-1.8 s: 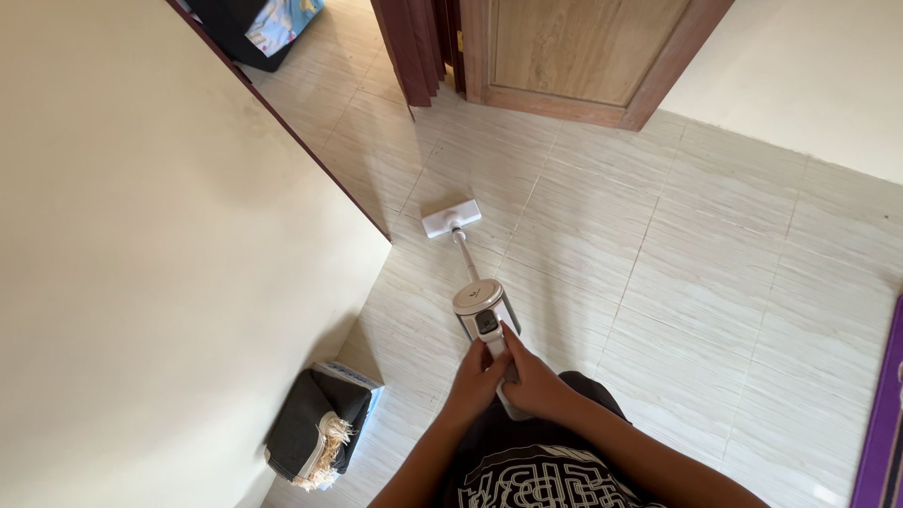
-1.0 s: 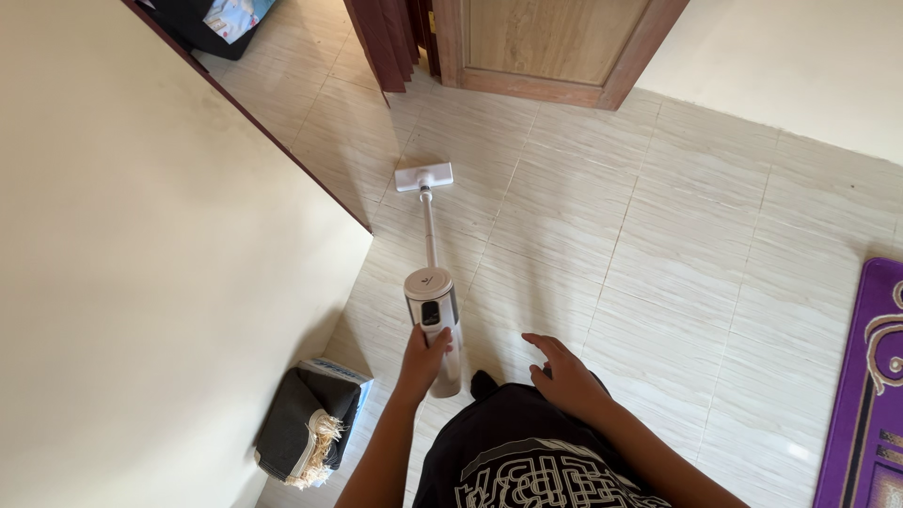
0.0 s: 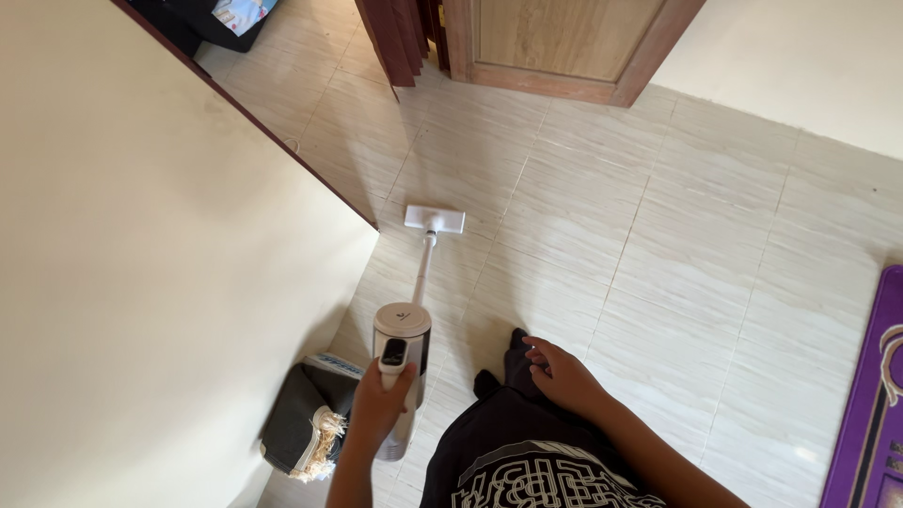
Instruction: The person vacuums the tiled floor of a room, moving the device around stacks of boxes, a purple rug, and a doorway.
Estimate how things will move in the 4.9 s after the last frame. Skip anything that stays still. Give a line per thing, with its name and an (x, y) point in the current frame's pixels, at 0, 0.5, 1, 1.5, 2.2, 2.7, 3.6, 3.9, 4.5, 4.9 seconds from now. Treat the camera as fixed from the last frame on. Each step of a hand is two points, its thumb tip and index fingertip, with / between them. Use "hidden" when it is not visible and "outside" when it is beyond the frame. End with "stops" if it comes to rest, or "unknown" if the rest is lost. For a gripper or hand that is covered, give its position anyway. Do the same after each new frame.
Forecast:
white cordless stick vacuum: (402, 326) (430, 297) (393, 267) (320, 261) (338, 217) (330, 218) (314, 211) (351, 207) (414, 201) (417, 216)
left hand: (414, 366)/(406, 373) (447, 330)/(441, 337) (405, 294)/(397, 307) (316, 296)/(308, 309) (330, 249)/(330, 252) (317, 251)/(317, 254) (285, 249)/(285, 244) (317, 241)/(323, 232) (379, 229)/(389, 216) (381, 246)/(392, 233)
right hand: (534, 370)/(526, 340) (557, 342)/(547, 317) (529, 318)/(527, 297) (457, 309)/(460, 290) (452, 291)/(460, 277) (450, 288)/(461, 277) (448, 305)/(461, 292) (454, 314)/(466, 303) (466, 324)/(478, 314) (478, 321)/(488, 310)

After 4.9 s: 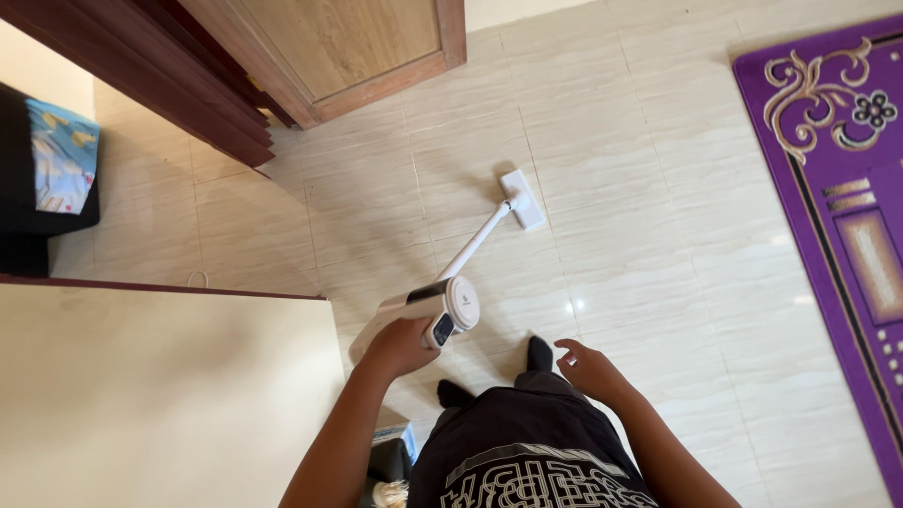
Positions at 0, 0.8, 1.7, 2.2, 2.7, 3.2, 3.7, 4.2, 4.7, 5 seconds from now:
white cordless stick vacuum: (451, 302) (483, 339) (574, 244) (584, 232) (601, 215) (628, 236) (687, 270) (666, 269) (596, 258) (539, 251)
left hand: (437, 351)/(437, 331) (491, 388)/(477, 389) (596, 273)/(586, 280) (610, 254)/(613, 278) (532, 343)/(527, 339) (550, 324)/(545, 322) (549, 346)/(544, 344) (563, 335)/(556, 331) (522, 314)/(515, 308) (490, 306)/(484, 301)
right hand: (558, 362)/(557, 344) (599, 347)/(590, 329) (609, 332)/(605, 297) (583, 295)/(594, 276) (607, 261)/(615, 249) (641, 277)/(650, 270) (732, 316)/(737, 302) (718, 308)/(708, 293) (648, 293)/(636, 274) (587, 279)/(578, 263)

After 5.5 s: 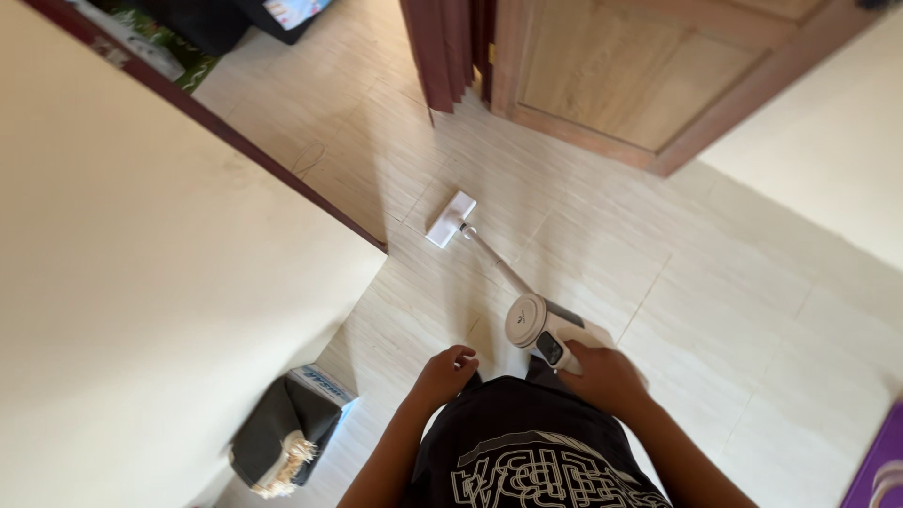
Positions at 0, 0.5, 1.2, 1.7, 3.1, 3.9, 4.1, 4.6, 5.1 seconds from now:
white cordless stick vacuum: (533, 320) (548, 261) (530, 212) (453, 183) (420, 134) (408, 90) (406, 86) (405, 29) outside
left hand: (475, 364)/(471, 356) (511, 308)/(504, 302) (502, 260)/(494, 256) (430, 219)/(427, 217) (411, 186)/(399, 172) (427, 131)/(436, 140) (430, 118)/(429, 118) (429, 56)/(424, 60) outside
right hand: (560, 371)/(564, 342) (576, 302)/(582, 285) (566, 249)/(564, 234) (475, 219)/(481, 202) (423, 180)/(444, 158) (428, 145)/(429, 114) (470, 133)/(464, 118) (482, 77)/(477, 64) outside

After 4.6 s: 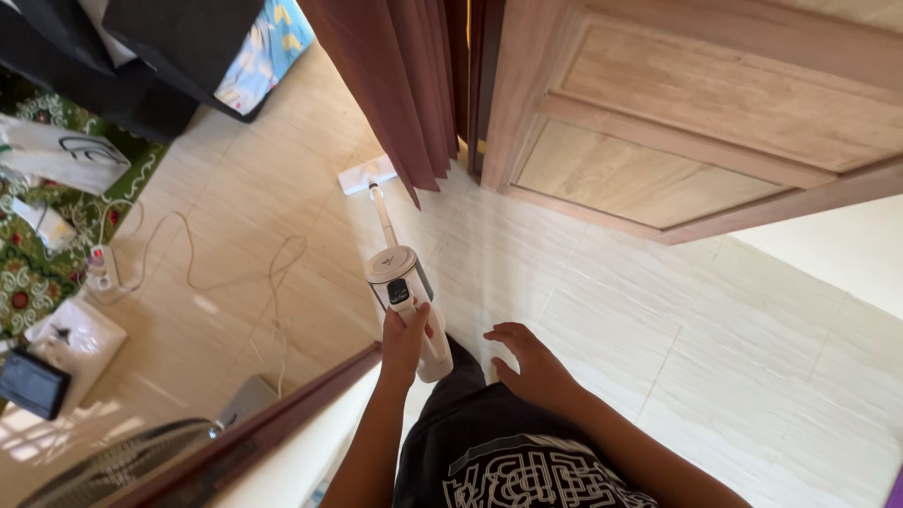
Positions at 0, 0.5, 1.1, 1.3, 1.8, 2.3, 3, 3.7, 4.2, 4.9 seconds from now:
white cordless stick vacuum: (394, 270) (362, 165) (343, 107) (339, 74) (295, 0) outside outside outside outside outside
left hand: (425, 306)/(418, 304) (383, 192)/(382, 201) (362, 130)/(361, 149) (359, 95)/(359, 113) (308, 21)/(306, 40) outside outside outside outside outside
right hand: (496, 364)/(487, 337) (433, 246)/(429, 222) (396, 89)/(386, 61) (375, 39)/outside outside outside outside outside outside outside

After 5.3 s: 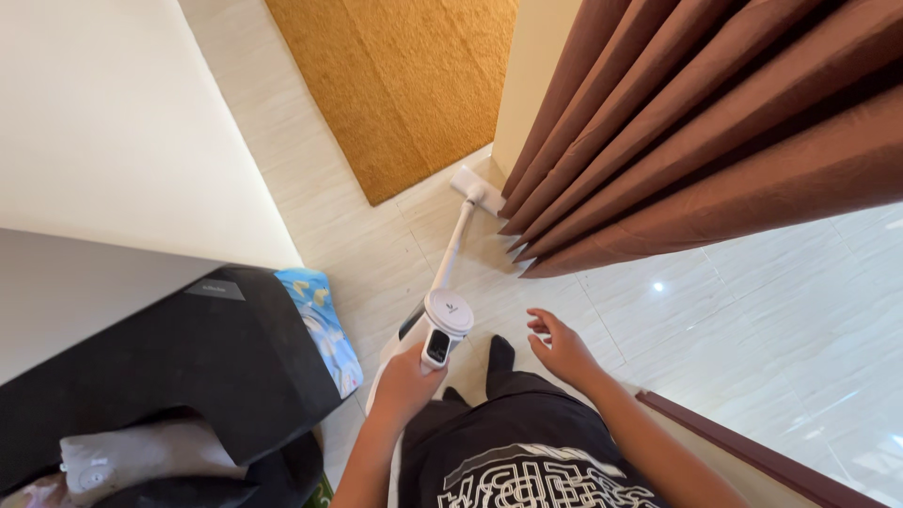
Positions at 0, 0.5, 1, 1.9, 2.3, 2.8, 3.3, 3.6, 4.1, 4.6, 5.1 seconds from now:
white cordless stick vacuum: (444, 315) (409, 309) (318, 339) (338, 302) (360, 282) (332, 309) (294, 341) (310, 329) (379, 303) (406, 321) (443, 328)
left hand: (446, 360)/(436, 356) (403, 356)/(395, 350) (303, 386)/(299, 379) (331, 346)/(325, 340) (348, 324)/(341, 320) (327, 355)/(319, 351) (290, 387)/(287, 397) (311, 373)/(308, 382) (383, 348)/(398, 338) (394, 398)/(411, 375) (350, 395)/(354, 376)
right hand: (531, 338)/(530, 311) (484, 350)/(486, 326) (397, 391)/(403, 369) (426, 364)/(433, 342) (431, 361)/(437, 340) (414, 347)/(416, 328) (394, 348)/(396, 330) (390, 361)/(393, 342) (366, 390)/(394, 334) (409, 387)/(434, 350) (476, 385)/(466, 360)

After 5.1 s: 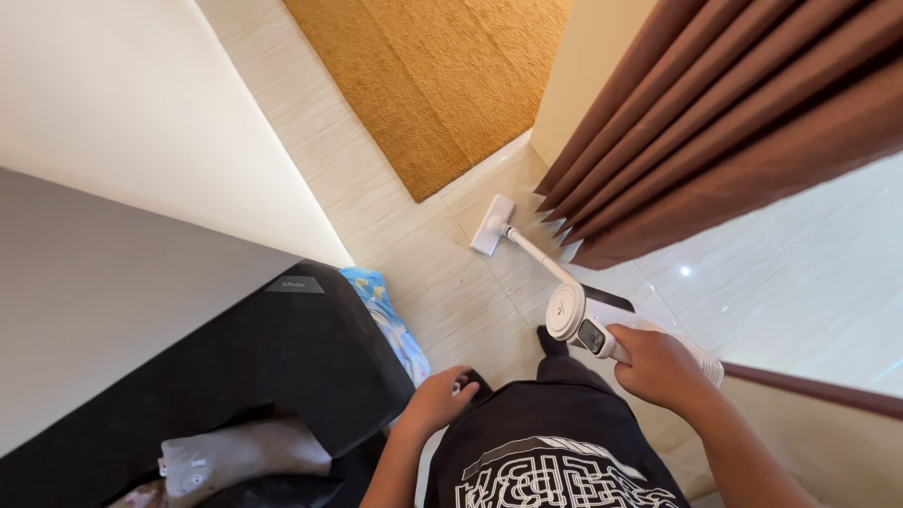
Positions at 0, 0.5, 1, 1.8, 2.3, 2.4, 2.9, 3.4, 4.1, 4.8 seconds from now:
white cordless stick vacuum: (576, 310) (615, 279) (621, 258) (681, 268) (779, 255) (791, 257) (770, 280) (712, 308) (747, 270) (680, 322)
left hand: (474, 386)/(469, 369) (564, 357)/(544, 341) (617, 354)/(591, 349) (645, 347)/(616, 342) (667, 334)/(637, 327) (672, 331)/(643, 326) (706, 314)/(680, 302) (695, 310)/(646, 305) (737, 276)/(680, 256) (679, 334)/(625, 302)
right hand: (623, 363)/(604, 340) (683, 305)/(649, 304) (689, 261)/(661, 268) (753, 267)/(726, 270) (872, 253)/(827, 257) (883, 251)/(848, 257) (856, 273)/(821, 281) (796, 306)/(767, 306) (829, 279)/(793, 277) (760, 338)/(736, 334)

